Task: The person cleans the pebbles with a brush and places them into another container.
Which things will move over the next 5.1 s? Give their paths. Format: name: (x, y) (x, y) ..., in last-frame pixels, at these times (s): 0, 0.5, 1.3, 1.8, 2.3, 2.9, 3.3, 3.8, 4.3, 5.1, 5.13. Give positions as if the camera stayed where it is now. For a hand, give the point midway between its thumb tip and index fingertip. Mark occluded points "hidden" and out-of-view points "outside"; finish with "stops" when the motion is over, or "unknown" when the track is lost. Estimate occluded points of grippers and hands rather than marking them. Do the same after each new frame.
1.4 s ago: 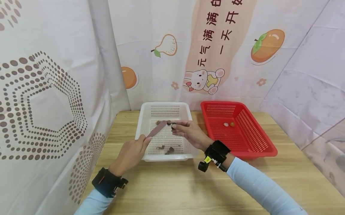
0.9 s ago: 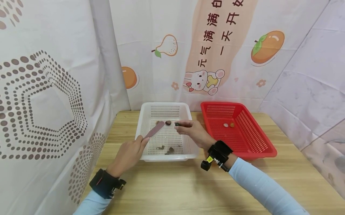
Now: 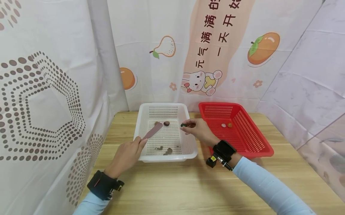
black pebble: (183, 125) (188, 125) (196, 124) (205, 122) (213, 119) (218, 118) stops
right hand: (185, 128) (190, 127) (199, 126) (206, 124) (215, 121) (221, 120) (222, 118) (223, 117) (223, 119) stops

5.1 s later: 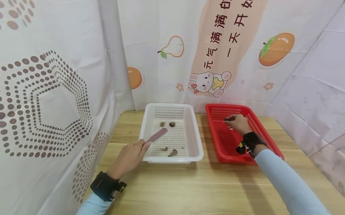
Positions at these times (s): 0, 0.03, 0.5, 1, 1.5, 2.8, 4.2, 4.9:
black pebble: (226, 120) (226, 120) (226, 122) (224, 124) (226, 126) (225, 128) stops
right hand: (229, 122) (229, 122) (229, 124) (228, 126) (229, 128) (228, 130) (175, 120) (174, 124)

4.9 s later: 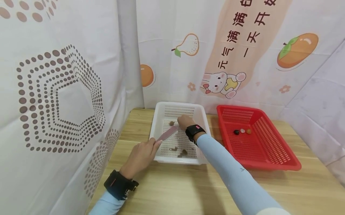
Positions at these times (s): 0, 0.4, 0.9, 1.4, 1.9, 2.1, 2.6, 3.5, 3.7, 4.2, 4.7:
pink cleaning brush: (167, 134) (166, 134) (166, 133) (159, 127) (162, 123) (165, 123) (174, 125) (180, 131) (180, 130) (184, 129) (183, 128)
dark reddish-brown pebble: hidden hidden (181, 124) (185, 121) (193, 127) (195, 129) (195, 130) (195, 130) (195, 130) (199, 128) (195, 131)
left hand: (160, 147) (159, 147) (158, 146) (154, 140) (156, 137) (157, 138) (166, 139) (172, 145) (173, 144) (176, 142) (175, 141)
right hand: (184, 124) (183, 122) (185, 124) (186, 123) (194, 123) (196, 126) (197, 128) (194, 128) (195, 128) (200, 125) (196, 129)

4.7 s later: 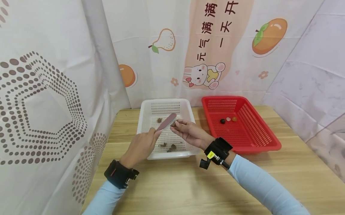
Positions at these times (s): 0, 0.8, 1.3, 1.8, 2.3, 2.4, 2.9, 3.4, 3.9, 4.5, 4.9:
left hand: (160, 137) (158, 139) stops

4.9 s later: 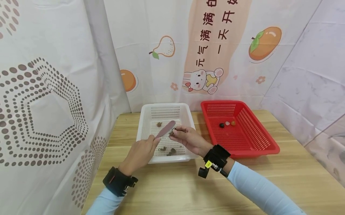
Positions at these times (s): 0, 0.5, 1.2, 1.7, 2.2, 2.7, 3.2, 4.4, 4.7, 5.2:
pink cleaning brush: (165, 130) (164, 131) (165, 130) (164, 130) (164, 131) (165, 130) (164, 131) (162, 134) stops
dark reddish-brown pebble: (172, 133) (175, 127) (174, 128) (172, 132) (177, 125) (171, 134) (176, 125) (176, 127) (182, 126) (200, 123)
left hand: (158, 144) (158, 146) (158, 146) (159, 144) (159, 146) (159, 144) (157, 146) (154, 148) (153, 149) (151, 148)
right hand: (177, 131) (180, 126) (178, 127) (177, 130) (180, 125) (177, 131) (179, 126) (180, 126) (186, 124) (201, 121)

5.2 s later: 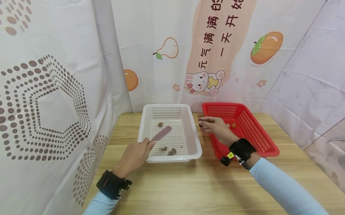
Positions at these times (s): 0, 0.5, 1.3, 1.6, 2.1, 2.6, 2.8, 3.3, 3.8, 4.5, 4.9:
dark reddish-brown pebble: (201, 124) (209, 122) (218, 121) (220, 121) (221, 121) (222, 119) (222, 119) (222, 119) (221, 121) stops
right hand: (203, 122) (212, 122) (220, 123) (222, 124) (224, 122) (224, 121) (225, 121) (224, 122) (224, 123) stops

